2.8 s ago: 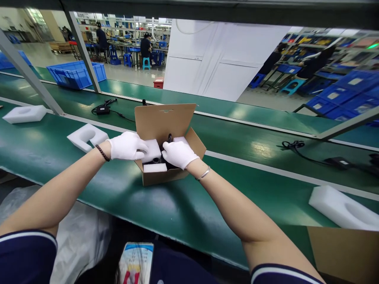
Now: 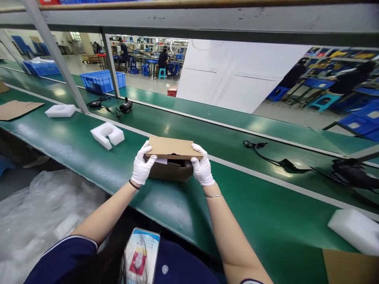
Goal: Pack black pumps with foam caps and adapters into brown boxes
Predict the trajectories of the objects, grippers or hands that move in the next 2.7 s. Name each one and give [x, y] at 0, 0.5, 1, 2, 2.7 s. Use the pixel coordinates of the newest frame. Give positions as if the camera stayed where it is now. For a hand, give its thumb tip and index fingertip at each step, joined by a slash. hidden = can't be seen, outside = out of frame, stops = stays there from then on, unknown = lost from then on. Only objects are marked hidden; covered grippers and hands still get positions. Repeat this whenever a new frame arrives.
left hand: [154, 156]/[151, 148] [158, 168]/[153, 156] [163, 171]/[159, 162] [167, 164]/[169, 159] [163, 153]/[158, 162]
right hand: [191, 158]/[193, 147] [195, 158]/[194, 148] [195, 167]/[192, 155] [181, 168]/[188, 161] [174, 160]/[173, 165]

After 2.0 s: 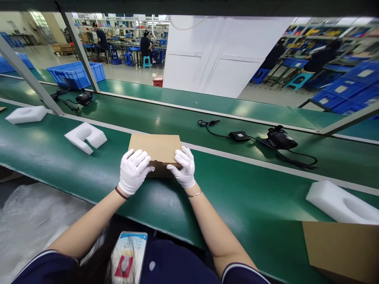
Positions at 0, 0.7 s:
left hand: [151, 164]/[152, 159] [145, 154]/[142, 163]
right hand: [167, 166]/[173, 158] [158, 159]/[158, 164]

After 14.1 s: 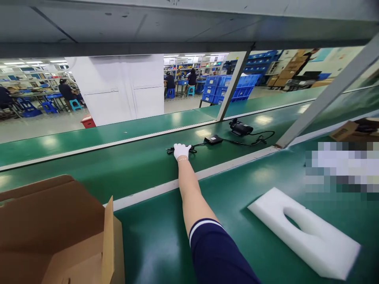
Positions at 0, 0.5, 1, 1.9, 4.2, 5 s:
black pump: [241, 128] [241, 128] hidden [232, 160] outside hidden
black power adapter with cord: [213, 140] [202, 151] outside outside stops
white foam cap with round hole: [303, 230] [303, 230] [303, 230] [303, 230] [303, 230] [263, 203]
right hand: [178, 149]/[174, 145] [177, 164]/[174, 161] unknown

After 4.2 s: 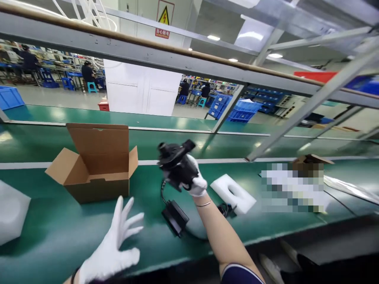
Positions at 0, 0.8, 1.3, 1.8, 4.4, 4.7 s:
black pump: [178, 164] [34, 250] hidden hidden [55, 251] outside
white foam cap with round hole: [233, 195] [217, 179] [170, 195] [99, 247] [106, 232] [88, 220]
left hand: [130, 247]/[119, 201] [60, 256]/[62, 223] unknown
right hand: [190, 175]/[177, 155] [205, 180]/[215, 175] [160, 223]/[166, 198] [87, 271]/[92, 249] [100, 229]/[102, 209] [28, 280]/[22, 283]

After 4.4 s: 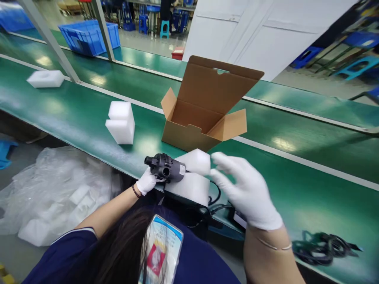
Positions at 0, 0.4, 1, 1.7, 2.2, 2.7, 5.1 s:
black pump: [167, 168] [153, 168] [155, 162] [167, 166] hidden hidden [170, 165]
white foam cap with round hole: [192, 175] [191, 160] [192, 157] [189, 170] [206, 174] [207, 164] [207, 164]
white U-shaped foam cap: [121, 122] [121, 122] [145, 155] [150, 154] [159, 141] [160, 156] [160, 156]
left hand: [167, 179]/[165, 165] [158, 183]/[152, 156] [142, 176]/[149, 156] [156, 160]/[159, 157] [188, 175]/[220, 164] [198, 173]/[211, 177] [241, 128]/[234, 152]
right hand: [205, 173]/[205, 158] [159, 176]/[154, 175] [157, 167]/[153, 164] [190, 176]/[187, 171] [208, 191]/[206, 192] [190, 211]/[187, 205] [216, 152]/[218, 144]

